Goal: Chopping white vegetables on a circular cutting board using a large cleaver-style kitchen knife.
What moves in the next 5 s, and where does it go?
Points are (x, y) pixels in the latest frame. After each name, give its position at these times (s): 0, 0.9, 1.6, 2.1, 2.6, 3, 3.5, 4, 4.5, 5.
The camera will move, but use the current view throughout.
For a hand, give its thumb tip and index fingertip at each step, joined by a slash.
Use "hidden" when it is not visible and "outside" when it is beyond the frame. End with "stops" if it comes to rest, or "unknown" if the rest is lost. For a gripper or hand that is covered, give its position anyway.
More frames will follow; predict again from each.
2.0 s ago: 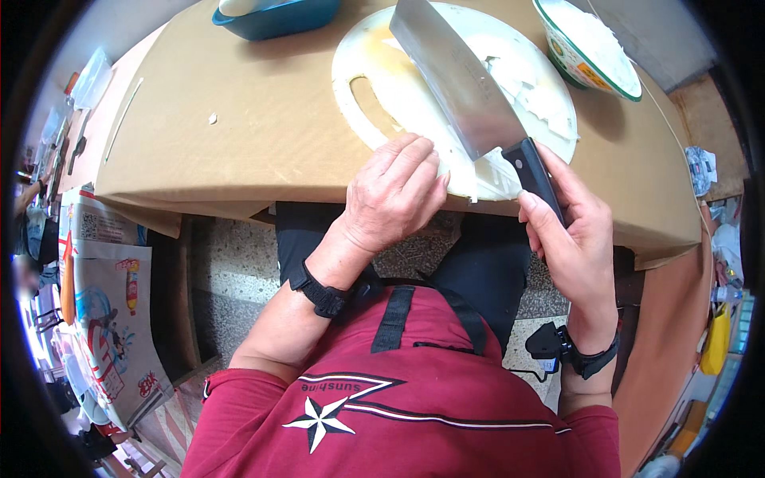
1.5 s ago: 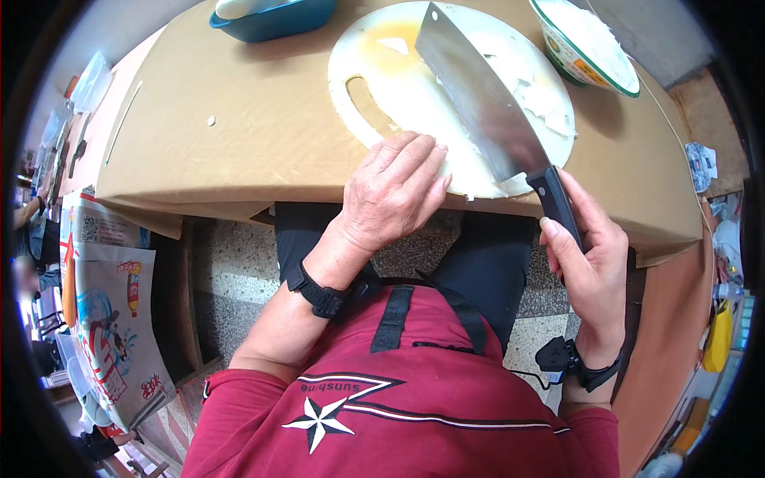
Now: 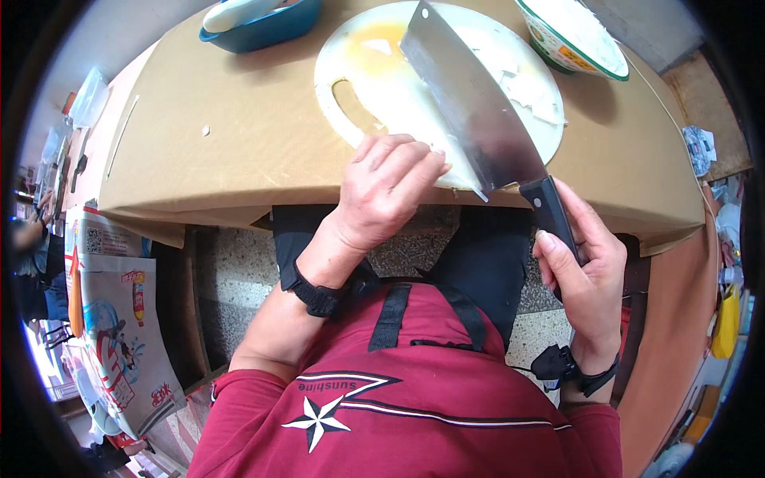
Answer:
cleaver with black handle: (490, 127) (500, 115) (471, 132) (465, 143) (465, 141) (465, 142) (450, 135) (430, 103) (477, 110) (464, 130)
bunch of thin white radish strips: (445, 149) (443, 140) (436, 152) (438, 158) (436, 159) (437, 160) (436, 160) (446, 162) (441, 143) (422, 141)
left hand: (434, 168)/(440, 155) (401, 147)/(403, 136) (436, 178)/(433, 160) (433, 177)/(437, 158) (435, 176)/(437, 159) (435, 176)/(438, 160) (435, 177)/(437, 163) (432, 176)/(433, 161) (420, 148)/(427, 130) (394, 132)/(395, 121)
right hand: (538, 237)/(545, 179) (546, 207)/(552, 159) (524, 244)/(530, 185) (518, 251)/(525, 192) (524, 255)/(530, 194) (522, 251)/(527, 193) (515, 235)/(515, 179) (490, 177)/(488, 134) (533, 210)/(536, 156) (526, 234)/(527, 175)

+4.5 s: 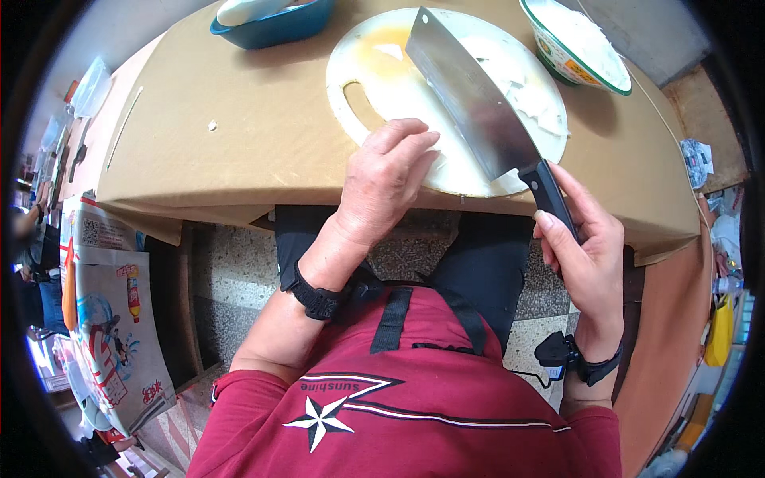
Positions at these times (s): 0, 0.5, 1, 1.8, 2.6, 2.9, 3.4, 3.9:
cleaver with black handle: (488, 119) (474, 138) (471, 141) (475, 140) (472, 146) (471, 148) (461, 138) (441, 103)
bunch of thin white radish strips: (449, 149) (431, 147) (430, 149) (432, 151) (434, 155) (434, 156) (434, 157) (448, 162)
left hand: (429, 154)/(436, 136) (404, 136)/(406, 126) (410, 140)/(409, 128) (420, 148)/(419, 140) (422, 150)/(422, 139) stops
right hand: (538, 218)/(542, 166) (531, 241)/(533, 184) (524, 242)/(527, 189) (528, 243)/(533, 187) unknown

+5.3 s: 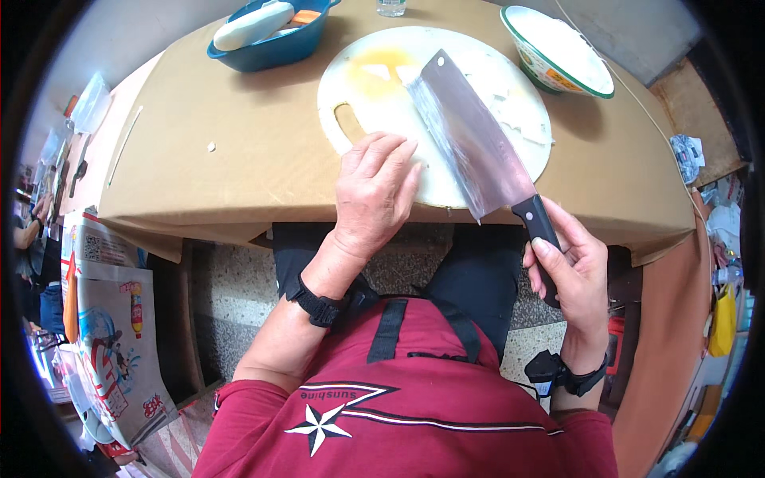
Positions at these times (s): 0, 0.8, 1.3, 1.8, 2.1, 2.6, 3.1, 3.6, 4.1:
cleaver with black handle: (485, 160) (506, 143) (488, 133) (489, 132) (524, 119) (548, 183) (543, 212) (523, 212) (505, 207)
bunch of thin white radish strips: (433, 163) (433, 163) (433, 163) (433, 163) (433, 163) (433, 163) (433, 163) (433, 163) (473, 157)
left hand: (410, 167)/(414, 143) (457, 201)/(437, 140) (466, 239)/(473, 184) (463, 232)/(464, 183) (462, 227)/(462, 182) (442, 194)/(457, 169) (435, 173)/(443, 139) (443, 165)/(448, 131) (447, 157)/(457, 135)
right hand: (534, 242)/(532, 197) (547, 219)/(542, 184) (522, 200)/(517, 169) (524, 199)/(518, 170) (557, 199)/(549, 165) (580, 256)/(573, 225) (576, 282)/(567, 252) (561, 284)/(553, 252) (546, 275)/(536, 244)

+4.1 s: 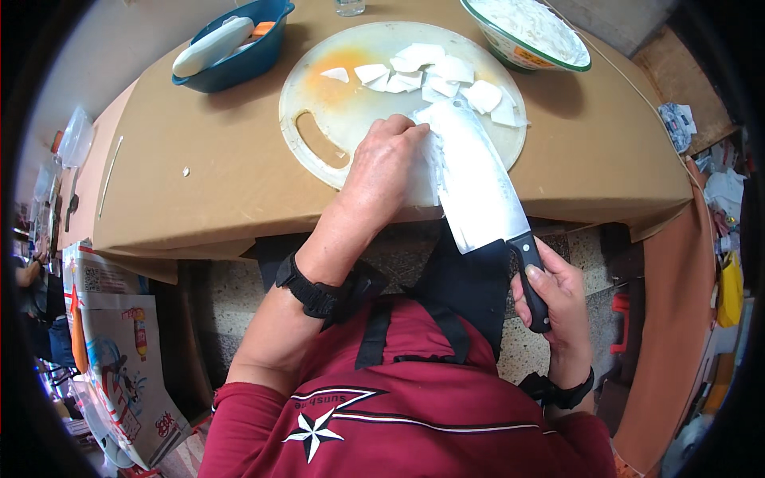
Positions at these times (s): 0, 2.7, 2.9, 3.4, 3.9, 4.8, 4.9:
cleaver with black handle: (480, 198) (485, 195) (535, 156) (597, 45) (559, 26) (567, 77) (570, 86)
bunch of thin white radish strips: (438, 151) (450, 148) (508, 88) outside hidden hidden hidden
left hand: (414, 153)/(423, 129) (360, 155)/(360, 123) (361, 167)/(358, 140) (362, 176)/(359, 153) stops
right hand: (529, 267)/(518, 233) (535, 266)/(516, 235) (588, 235)/(564, 203) (613, 95)/(614, 78) (585, 99)/(586, 58) (585, 157)/(582, 115) (585, 167)/(583, 126)

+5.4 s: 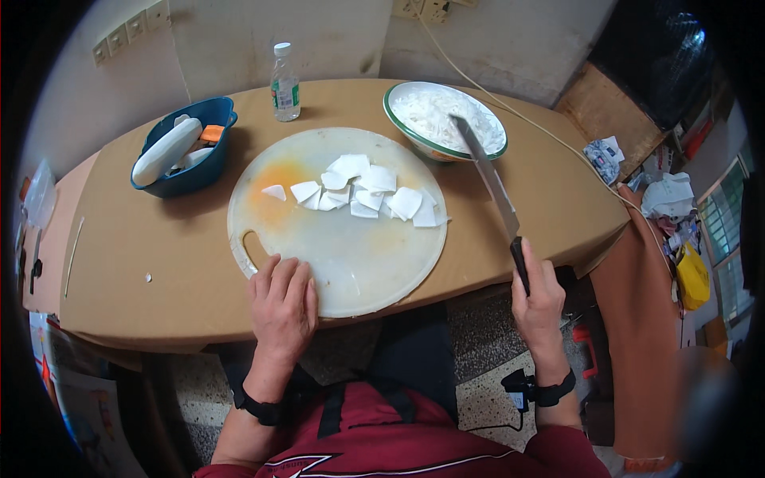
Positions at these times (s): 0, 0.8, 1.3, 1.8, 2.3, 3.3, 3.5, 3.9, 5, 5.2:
cleaver with black handle: (495, 194) (493, 140) (502, 174) (524, 199) (483, 138) (491, 205) (504, 193) (495, 152) (484, 135) (482, 142)
right hand: (519, 272)/(525, 236) (505, 178)/(499, 173) (516, 223)/(507, 214) (538, 254)/(532, 235) (502, 205)/(503, 168) (503, 281)/(504, 246) (519, 272)/(533, 236) (516, 201)/(508, 186) (506, 193)/(510, 156) (506, 204)/(500, 168)

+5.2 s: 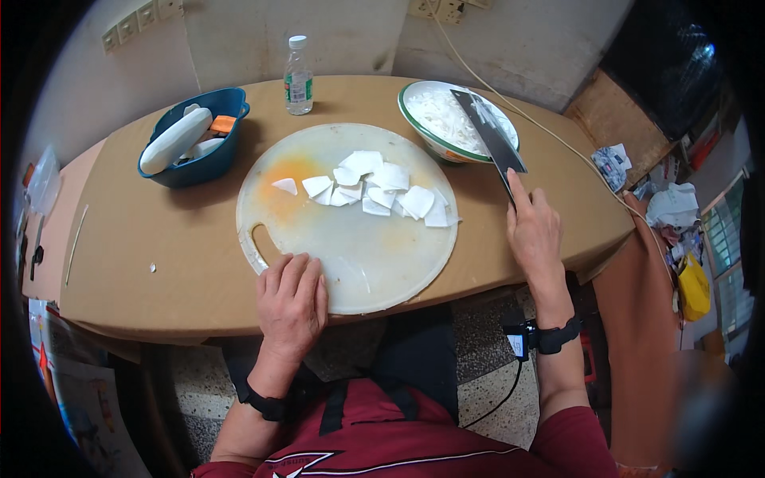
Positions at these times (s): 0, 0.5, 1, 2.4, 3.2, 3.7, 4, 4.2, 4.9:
cleaver with black handle: (495, 146) (502, 152) (505, 144) (534, 140) (495, 148) (494, 141) (481, 151) (490, 140) (420, 201)
right hand: (515, 208)/(511, 172) (523, 229)/(526, 186) (521, 215)/(530, 184) (544, 195)/(550, 170) (519, 208)/(510, 173) (519, 211)/(508, 173) (516, 217)/(506, 178) (513, 215)/(516, 176) (446, 279)/(453, 238)

